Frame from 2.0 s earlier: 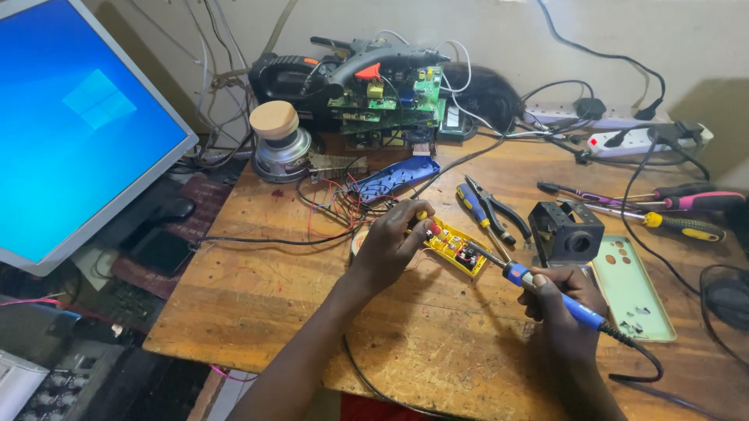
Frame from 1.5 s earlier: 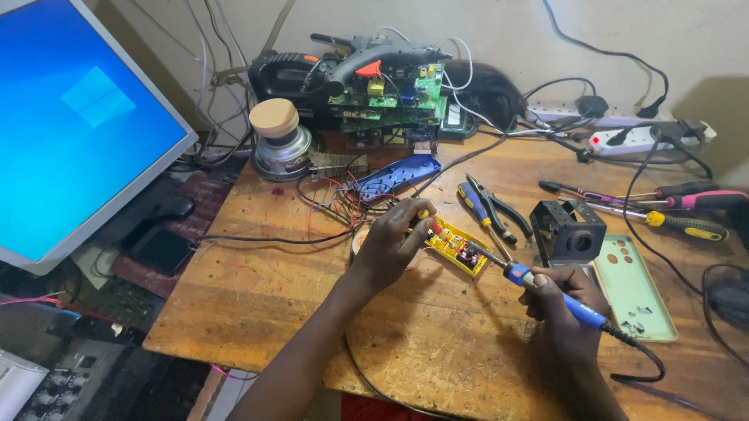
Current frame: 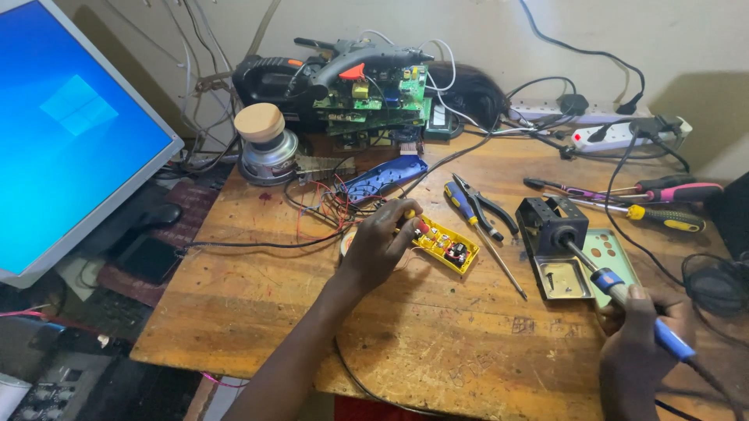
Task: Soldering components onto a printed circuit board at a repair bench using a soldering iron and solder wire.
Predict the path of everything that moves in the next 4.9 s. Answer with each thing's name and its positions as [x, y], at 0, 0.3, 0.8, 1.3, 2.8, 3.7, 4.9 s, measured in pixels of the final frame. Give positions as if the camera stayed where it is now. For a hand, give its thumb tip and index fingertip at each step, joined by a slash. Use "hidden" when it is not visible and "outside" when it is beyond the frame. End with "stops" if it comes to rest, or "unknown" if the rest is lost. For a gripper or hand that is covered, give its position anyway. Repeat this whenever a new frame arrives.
blue soldering iron: [635, 308] [587, 266] [575, 271] stops
small red and yellow screwdriver: [420, 225] [421, 226] [420, 226] [417, 224] [414, 225] [399, 231] [425, 277]
left hand: [412, 221]/[417, 214] [412, 221]/[418, 213] [413, 221]/[417, 216] [414, 220]/[419, 211] [412, 220]/[416, 210] [398, 215]/[399, 208] [421, 254]/[419, 246]
right hand: [638, 289]/[636, 295] [577, 277]/[583, 254] [511, 275]/[487, 283] [457, 262]/[481, 215] [452, 277]/[469, 225] [463, 272]/[481, 221] [469, 274]/[476, 228]

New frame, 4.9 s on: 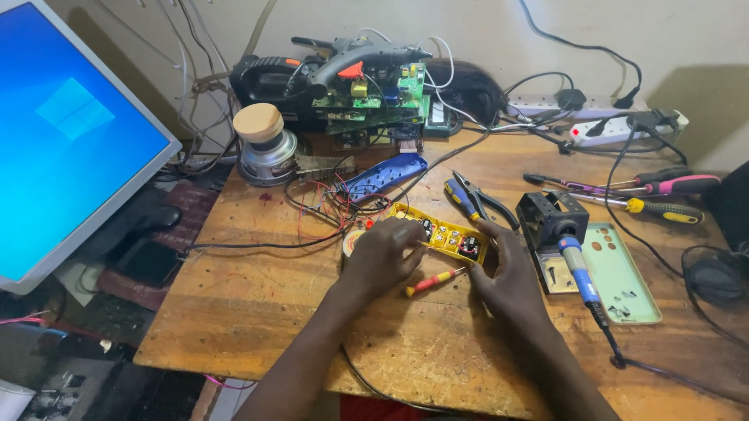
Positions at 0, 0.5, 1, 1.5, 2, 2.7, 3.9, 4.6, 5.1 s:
left hand: [423, 252]/[421, 244] [420, 255]/[423, 245] [433, 260]/[420, 251] [430, 239]/[423, 238] [432, 236]/[423, 235] [425, 235]/[424, 233] [415, 241]/[427, 217] [422, 234]/[423, 231] [425, 233]/[429, 228]
right hand: [472, 270]/[477, 225] [469, 267]/[474, 223] [470, 268]/[474, 223] [455, 258]/[466, 227] [441, 250]/[447, 240] [445, 243]/[448, 243] [446, 245]/[443, 239] [447, 248]/[443, 242] [475, 244]/[461, 229]

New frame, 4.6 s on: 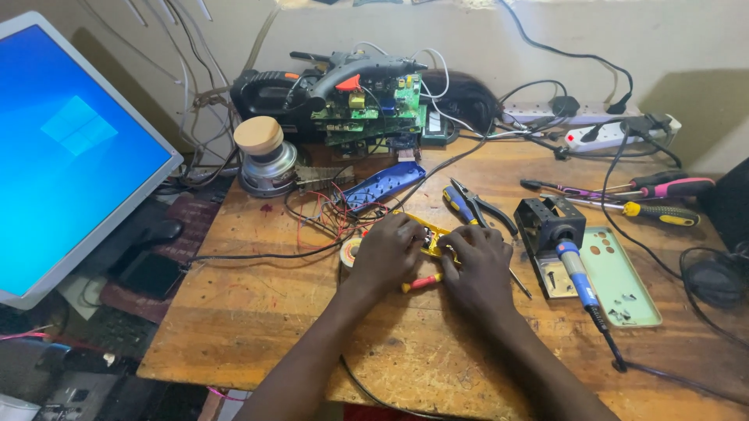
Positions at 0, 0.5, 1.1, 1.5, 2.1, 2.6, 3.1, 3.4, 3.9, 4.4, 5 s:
blue soldering iron: [576, 270] [576, 270] [576, 270] [576, 270] [576, 270] [576, 270] [576, 270] [576, 270] [581, 269] [621, 277] [631, 295]
left hand: [421, 241]/[422, 238] [424, 240]/[428, 235] [432, 243]/[435, 240] [435, 245]/[430, 240] [432, 246]/[427, 244] [427, 245]/[427, 241] [425, 247]/[425, 243] [424, 244]/[425, 241] [441, 265]/[443, 249] [375, 264]/[364, 239] [360, 263]/[352, 230]
right hand: [447, 255]/[442, 249] [474, 250]/[459, 236] [487, 264]/[479, 250] [446, 256]/[448, 246] [446, 249]/[446, 248] [447, 254]/[444, 251] [482, 259]/[474, 288] [501, 294]/[485, 297] [559, 300]/[548, 309] [632, 280]/[628, 264] [634, 284]/[638, 295]

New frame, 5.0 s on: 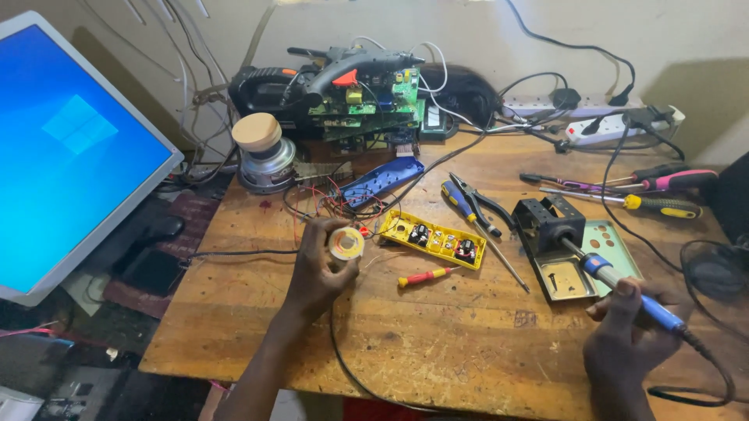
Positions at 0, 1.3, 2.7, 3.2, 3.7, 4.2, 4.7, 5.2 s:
blue soldering iron: [626, 289] [487, 231] [509, 284] stops
spool of solder wire: [345, 243] [415, 235] [411, 234] [412, 236] stops
left hand: [355, 258]/[347, 225] [428, 251]/[418, 218] [418, 250]/[410, 211] stops
right hand: [629, 277]/[633, 288] [459, 239]/[477, 231] [509, 284]/[499, 278] stops

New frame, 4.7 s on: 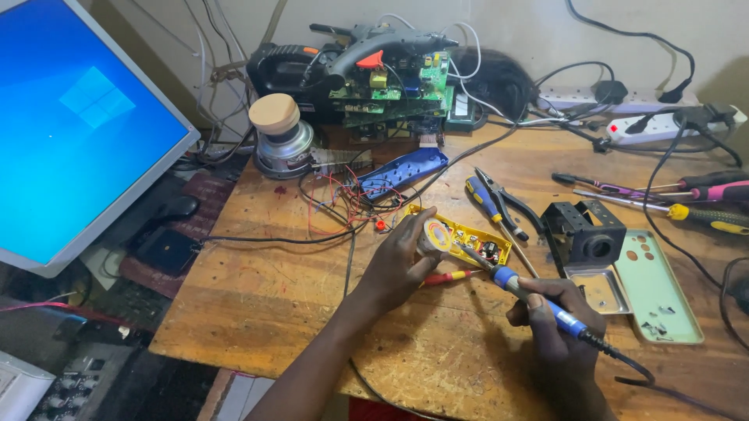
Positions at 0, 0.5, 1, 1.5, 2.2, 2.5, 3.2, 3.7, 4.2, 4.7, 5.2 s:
blue soldering iron: [534, 297] [534, 298] [535, 298] [534, 297] [532, 297] [540, 297] [558, 293] [561, 292] [539, 300] [541, 298] [524, 300]
left hand: [439, 255]/[436, 210] [439, 255]/[437, 211] [441, 255]/[438, 210] [445, 255]/[438, 210] [445, 256]/[440, 211] [441, 260]/[437, 213] [428, 253]/[433, 241] [433, 241]/[441, 235] [445, 234]/[446, 232] [446, 237]/[446, 232] [440, 239]/[438, 229]
right hand: [536, 297]/[522, 287] [534, 298]/[521, 288] [537, 295]/[523, 289] [536, 296]/[521, 288] [534, 297]/[521, 288] [544, 297]/[528, 289] [564, 291]/[547, 282] [566, 291]/[550, 283] [538, 294]/[525, 286] [542, 293]/[530, 287] [519, 296]/[514, 292]

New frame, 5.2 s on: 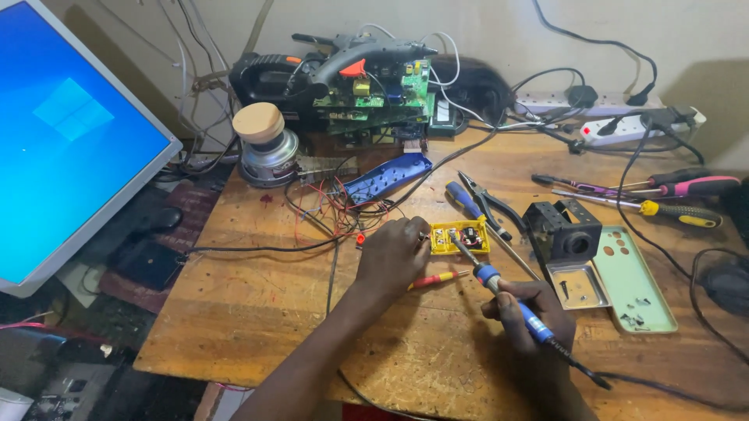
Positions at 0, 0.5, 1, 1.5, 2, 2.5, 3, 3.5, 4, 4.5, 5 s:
blue soldering iron: [509, 299] [501, 300] [490, 310] [498, 313] [500, 313] [501, 304] [463, 263] [448, 250] [306, 266] [299, 271] [300, 271]
yellow plastic housing with circuit board: [439, 239] [439, 239] [437, 240] [438, 240] [438, 241] [393, 255] stops
left hand: [426, 243]/[424, 234] [426, 243]/[423, 241] [426, 243]/[422, 242] [428, 245]/[424, 242] [430, 237]/[423, 235] [340, 225]/[340, 221] [108, 280]/[91, 265] [141, 279]/[129, 268] [148, 285]/[136, 265] [144, 285]/[134, 264] [147, 286]/[148, 263]
right hand: [504, 296]/[500, 292] [496, 295]/[493, 294] [485, 307]/[483, 308] [493, 311]/[492, 306] [493, 310]/[493, 306] [497, 309]/[498, 291] [473, 261]/[469, 259] [440, 247]/[438, 240] [300, 276]/[301, 260] [289, 279]/[289, 264] [288, 280]/[289, 262]

